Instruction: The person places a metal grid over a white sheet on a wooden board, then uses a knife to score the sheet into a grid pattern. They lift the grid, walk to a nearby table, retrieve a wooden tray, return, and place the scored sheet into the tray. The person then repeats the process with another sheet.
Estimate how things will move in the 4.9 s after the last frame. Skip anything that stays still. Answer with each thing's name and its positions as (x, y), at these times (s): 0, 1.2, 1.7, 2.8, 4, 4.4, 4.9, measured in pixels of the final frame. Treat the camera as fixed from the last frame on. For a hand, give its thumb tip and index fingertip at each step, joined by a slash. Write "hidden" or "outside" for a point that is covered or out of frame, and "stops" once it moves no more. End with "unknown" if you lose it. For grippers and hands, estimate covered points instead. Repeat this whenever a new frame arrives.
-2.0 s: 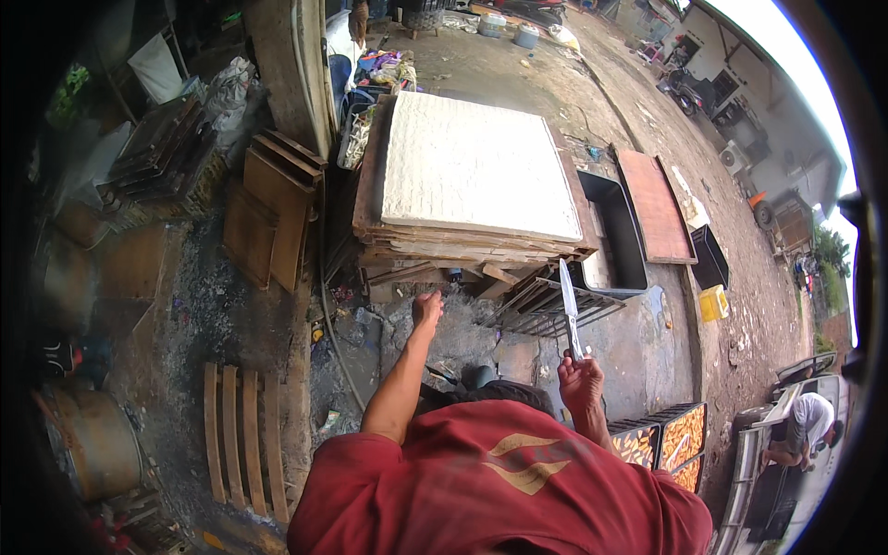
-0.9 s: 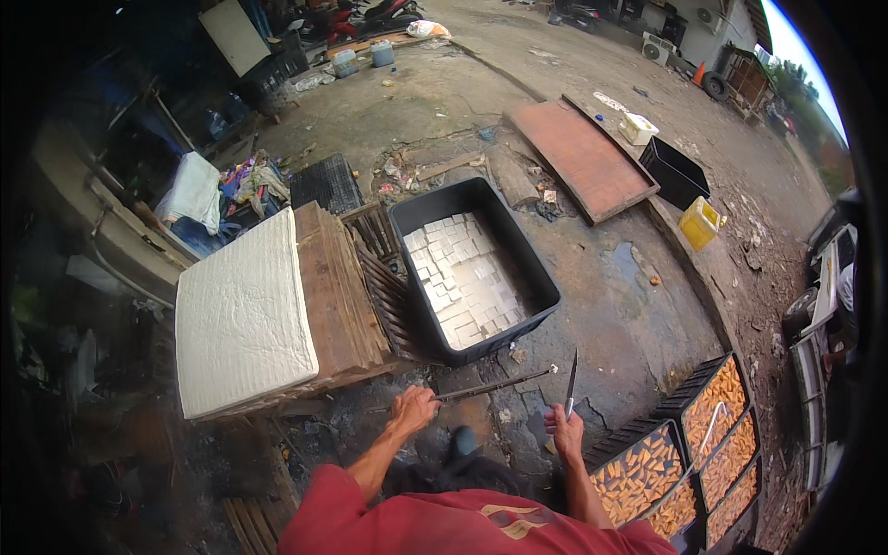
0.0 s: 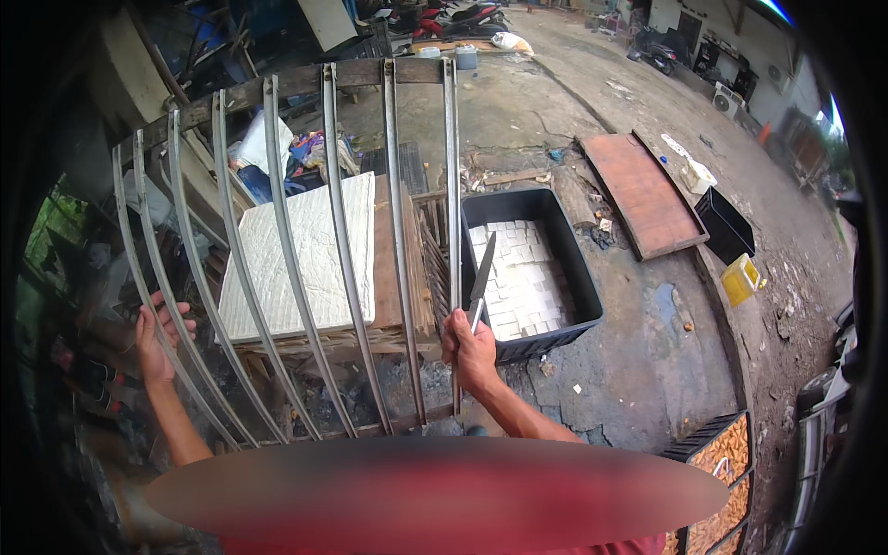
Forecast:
metal grid with parallel bars: (294, 257) (290, 266) (289, 273) (271, 275) stops
steel knife: (481, 283) (396, 199) (402, 216) (381, 274) (267, 200) (269, 203) (238, 331)
left hand: (144, 310)/(164, 292) (257, 226)/(255, 217) (249, 253)/(248, 243) (224, 344)/(226, 328) (253, 257)/(252, 240) (249, 257)/(250, 239) (254, 253)/(258, 238)
right hand: (457, 310)/(446, 324) (386, 207)/(390, 214) (390, 224)/(399, 225) (371, 295)/(381, 297) (258, 203)/(262, 199) (264, 206)/(266, 203) (233, 325)/(238, 326)

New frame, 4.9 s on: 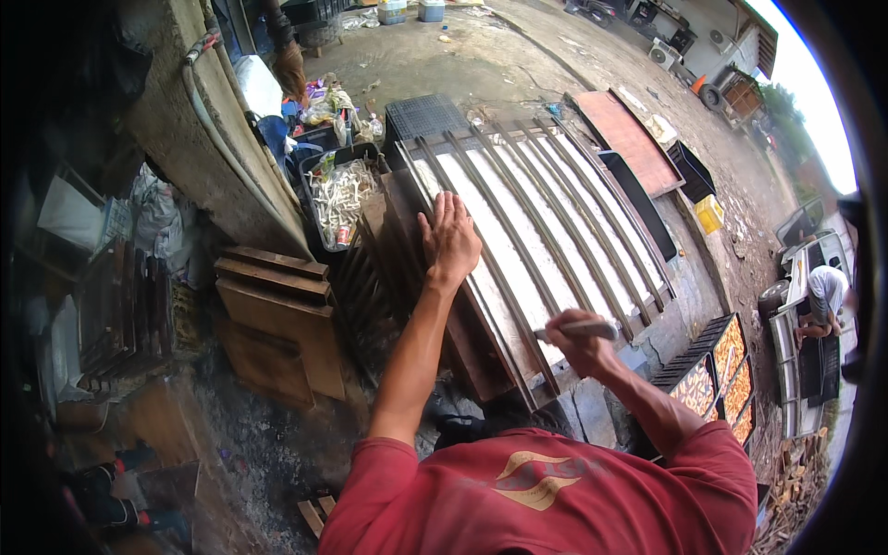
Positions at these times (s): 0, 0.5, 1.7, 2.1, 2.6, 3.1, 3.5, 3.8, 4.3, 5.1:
steel knife: (572, 332) (493, 140) (538, 163) (539, 180) (571, 180) (577, 201) (626, 244) (539, 138) (650, 281) (573, 137)
left hand: (470, 220)/(454, 196) (497, 226)/(481, 196) (501, 231)/(485, 201) (500, 232)/(484, 203) (497, 233)/(481, 204) (498, 234)/(481, 204) (496, 234)/(480, 204) (495, 237)/(478, 207) (495, 234)/(478, 205) (488, 239)/(472, 209)
right hand: (544, 328)/(544, 328) (473, 141)/(473, 137) (521, 164)/(519, 163) (525, 188)/(523, 186) (557, 182)/(555, 180) (564, 207)/(564, 206) (610, 247)/(609, 246) (528, 133)/(526, 131) (632, 278)/(632, 278) (560, 134)/(558, 131)

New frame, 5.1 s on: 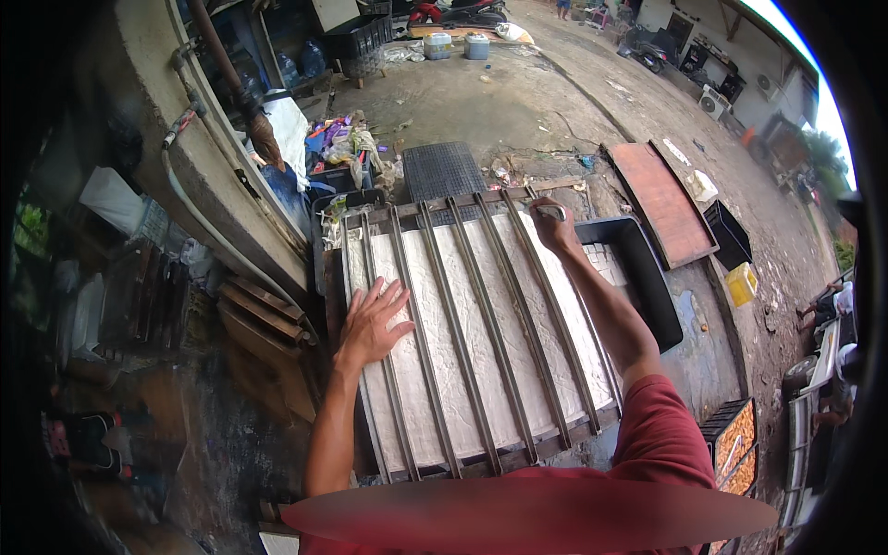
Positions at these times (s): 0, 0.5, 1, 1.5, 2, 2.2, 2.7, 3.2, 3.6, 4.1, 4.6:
steel knife: (548, 211) (555, 238) (625, 405) (623, 401) (624, 406) (622, 409) (630, 415) (611, 451) (583, 464) stops
right hand: (532, 207)/(532, 204) (539, 245)/(542, 241) (606, 409)/(607, 407) (606, 406)/(607, 403) (606, 408)/(608, 404) (605, 410)/(608, 406) (616, 409)/(618, 405) (604, 429)/(607, 428) (590, 442)/(597, 439) (585, 443)/(590, 440) (578, 445)/(584, 442)

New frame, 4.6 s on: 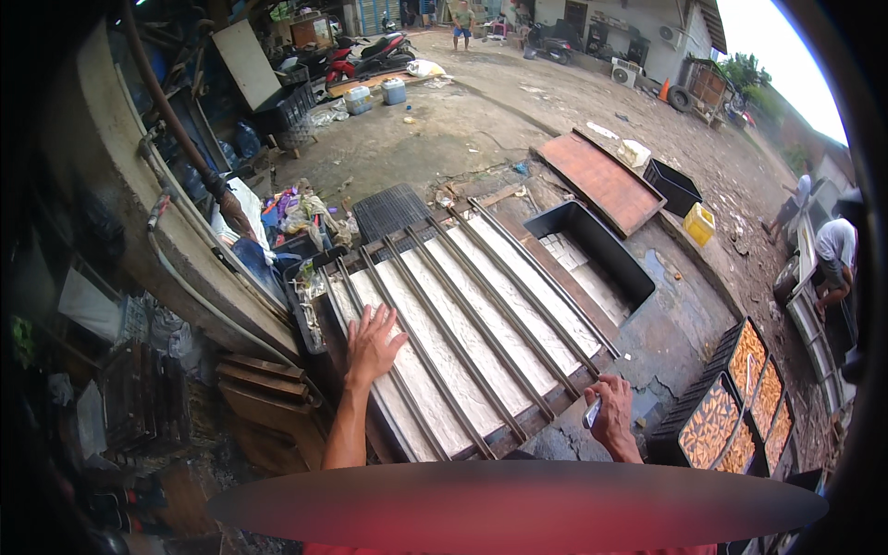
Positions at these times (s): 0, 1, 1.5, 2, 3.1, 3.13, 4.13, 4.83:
steel knife: (592, 412) (587, 414) (586, 416) (588, 415) (588, 414) (588, 414) (586, 425) (567, 431)
right hand: (587, 395)/(592, 391) (582, 399)/(587, 394) (580, 402)/(587, 394) (582, 399)/(588, 393) (580, 400)/(587, 394) (580, 400)/(587, 394) (580, 411)/(586, 396) (566, 438)/(567, 420)

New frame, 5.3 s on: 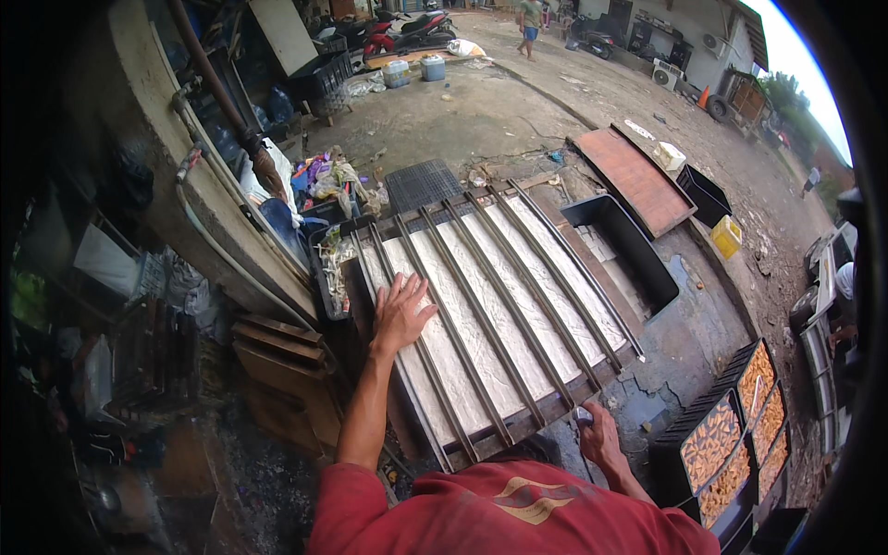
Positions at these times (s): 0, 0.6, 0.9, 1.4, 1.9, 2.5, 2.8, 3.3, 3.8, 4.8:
metal grid with parallel bars: (488, 308) (488, 308) (488, 308) (488, 308) (493, 314) (488, 297) (517, 223) (511, 294) (487, 298) (483, 304)
steel knife: (583, 415) (580, 419) (585, 414) (578, 419) (583, 426) (589, 407) (663, 321) (612, 244) (568, 240) (566, 243)
right hand: (580, 421)/(583, 407) (578, 425)/(581, 415) (580, 420)/(586, 416) (566, 420)/(567, 421) (576, 409)/(563, 415) (582, 391)/(569, 392) (648, 310)/(635, 304) (604, 243)/(599, 247) (564, 240)/(563, 240) (565, 246)/(563, 237)

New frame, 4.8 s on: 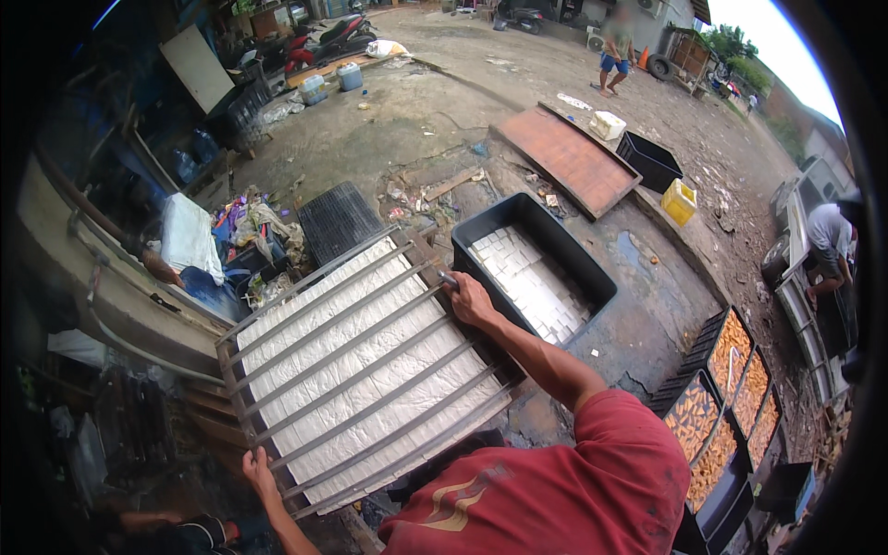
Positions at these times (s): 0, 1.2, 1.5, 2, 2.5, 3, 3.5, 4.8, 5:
metal grid with parallel bars: (361, 368) (356, 368) (356, 369) (366, 366) (364, 367) (355, 371) (363, 397) (353, 388) (348, 388)
steel knife: (450, 280) (454, 277) (453, 277) (449, 278) (454, 273) (458, 269) (452, 262) (396, 239) (360, 231)
left hand: (259, 448)/(259, 449) (264, 447)/(261, 445) (274, 435)/(247, 423) unknown

